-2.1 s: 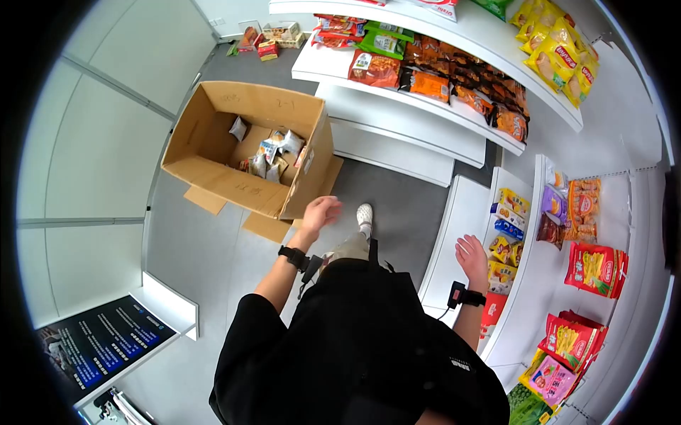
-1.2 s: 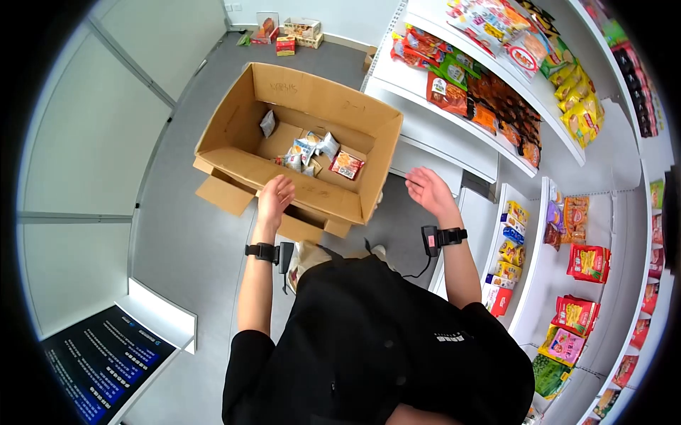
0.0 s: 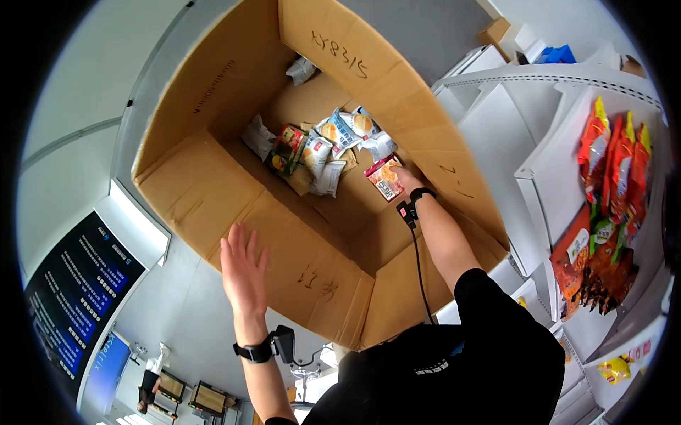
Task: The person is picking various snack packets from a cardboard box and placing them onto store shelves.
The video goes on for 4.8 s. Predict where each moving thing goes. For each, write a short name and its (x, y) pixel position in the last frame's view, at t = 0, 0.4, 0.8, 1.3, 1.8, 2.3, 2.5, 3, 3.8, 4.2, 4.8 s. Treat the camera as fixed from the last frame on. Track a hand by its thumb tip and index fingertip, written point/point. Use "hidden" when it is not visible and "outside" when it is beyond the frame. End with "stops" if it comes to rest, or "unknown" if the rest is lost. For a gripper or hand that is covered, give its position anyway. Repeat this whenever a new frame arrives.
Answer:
red and white snack packet: (385, 177) (385, 176) (368, 187) (354, 195) (365, 179) (452, 409) outside outside outside (449, 421) (435, 387)
left hand: (222, 242)/(238, 226) (242, 242)/(259, 229) (252, 274)/(272, 256) (243, 265)/(266, 249) (254, 262)/(279, 245) (289, 270)/(301, 246) (311, 316)/(324, 304) (415, 421)/(417, 406) (453, 419)/(453, 412) (450, 408)/(451, 401) (450, 401)/(451, 391)
right hand: (389, 167)/(393, 171) (385, 175)/(400, 164) (373, 183)/(378, 179) (364, 188)/(369, 187) (376, 182)/(380, 178) (468, 390)/(466, 382) (453, 423)/(452, 418) outside outside/(438, 414) (437, 421)/(436, 411) (427, 382)/(424, 380)

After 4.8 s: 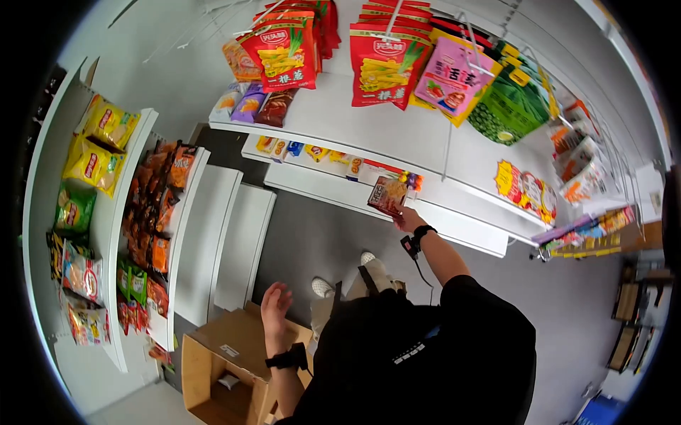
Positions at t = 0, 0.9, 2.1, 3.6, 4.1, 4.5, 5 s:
red and white snack packet: (387, 197) (379, 167) stops
white bread packet: (234, 343) (234, 343) (234, 343) (234, 343) (236, 346) (239, 342) (238, 361)
left hand: (276, 291)/(278, 283) (273, 351)/(273, 341) outside/(279, 420) outside stops
right hand: (396, 202)/(395, 209) (359, 238)/(360, 243) (235, 351)/(240, 356) (212, 371)/(220, 367) (230, 348)/(228, 345) (223, 343)/(224, 338) (230, 361)/(233, 359)

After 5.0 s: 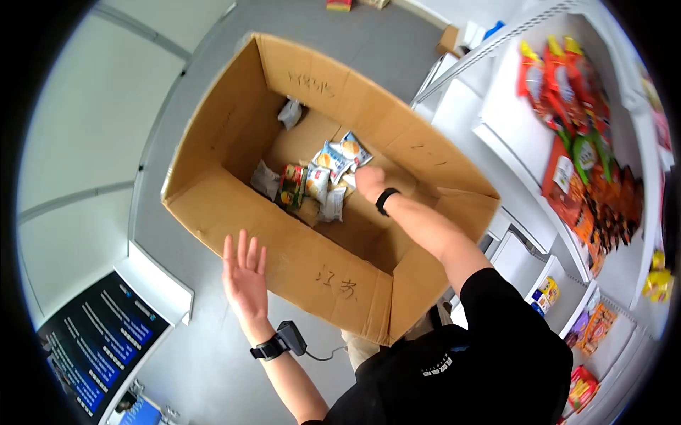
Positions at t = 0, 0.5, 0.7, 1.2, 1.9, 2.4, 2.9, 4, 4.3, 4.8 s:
white bread packet: (351, 180) (433, 321) (477, 382) (513, 421) outside (537, 406) (557, 387) (560, 367) (559, 360) (558, 368)
left hand: (224, 262)/(231, 235) (398, 355)/(376, 322) (444, 384)/(462, 371) (495, 416)/(521, 408) outside/(505, 419) (534, 403)/(530, 395) (552, 383)/(547, 376) (579, 347)/(573, 342) (578, 348)/(572, 342) (557, 344)/(551, 339)
right hand: (362, 177)/(362, 180) (459, 323)/(455, 318) (498, 386)/(490, 382) outside/(515, 420) outside/(506, 424) (525, 419)/(528, 404) (550, 396)/(549, 383) (558, 368)/(557, 363) (559, 362)/(547, 358) (548, 372)/(539, 368)

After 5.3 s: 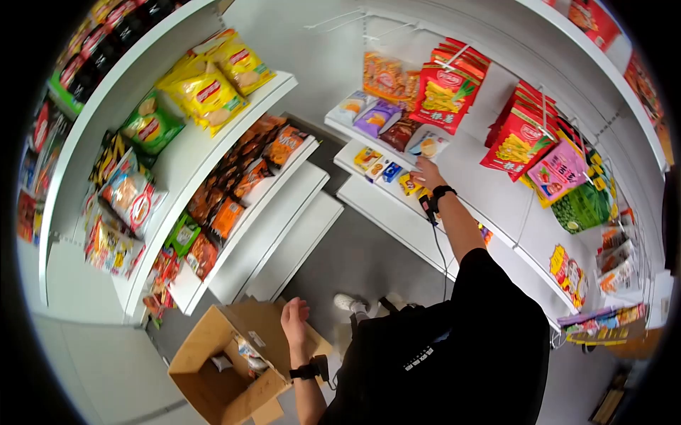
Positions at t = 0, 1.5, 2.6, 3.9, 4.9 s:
blue and white bread packet: hidden (214, 385) (246, 351) (218, 397) (416, 294)
left hand: (294, 301)/(299, 299) (238, 410)/(244, 404) (237, 403)/(247, 397) (217, 412)/(220, 395) (421, 298)/(420, 288)
right hand: (417, 156)/(416, 155) (183, 347)/(189, 350) (242, 346)/(245, 345) (209, 384)/(210, 387) (450, 277)/(441, 282)

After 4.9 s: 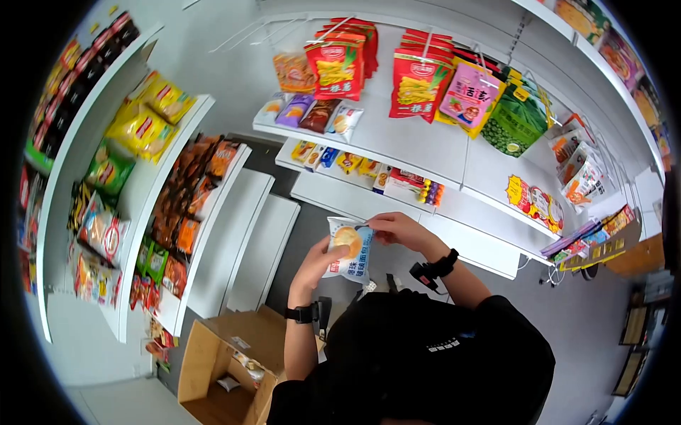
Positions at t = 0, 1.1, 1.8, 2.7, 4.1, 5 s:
blue and white bread packet: (349, 249) (346, 151) (343, 169) (366, 129) stops
left hand: (346, 248)/(349, 241) (334, 155)/(335, 147) (333, 141)/(339, 141) (296, 153)/(302, 156) (259, 311)/(264, 306) (243, 424)/(247, 417)
right hand: (373, 222)/(368, 230) (348, 156)/(346, 157) (358, 162)/(354, 169) (369, 128)/(375, 141) (388, 211)/(382, 222) (212, 333)/(219, 341)

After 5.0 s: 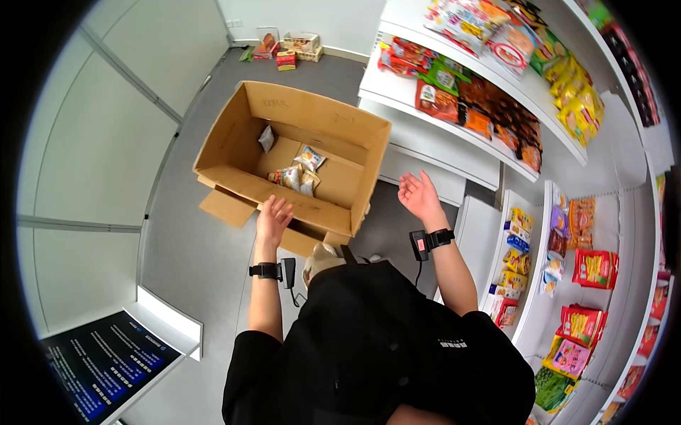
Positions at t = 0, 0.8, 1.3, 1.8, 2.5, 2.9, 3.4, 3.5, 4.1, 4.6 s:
white bread packet with blue lettering: (293, 176) (293, 176) (288, 176) (295, 160) (334, 136) (444, 186) (529, 287) (530, 304) (533, 338) (543, 328)
left hand: (270, 197)/(275, 196) (254, 185)/(258, 192) (251, 187)/(259, 190) (260, 185)/(268, 183) (308, 200)/(316, 194) (416, 197)/(417, 189) (517, 270)/(515, 268) (526, 289)/(522, 287) (531, 328)/(524, 324) (535, 320)/(531, 318)
right hand: (421, 170)/(406, 175) (298, 134)/(298, 140) (295, 168)/(297, 171) (301, 161)/(302, 163) (373, 139)/(369, 140) (464, 215)/(460, 214) (526, 309)/(523, 306) (526, 323)/(523, 320) (534, 352)/(531, 347) (543, 333)/(537, 327)

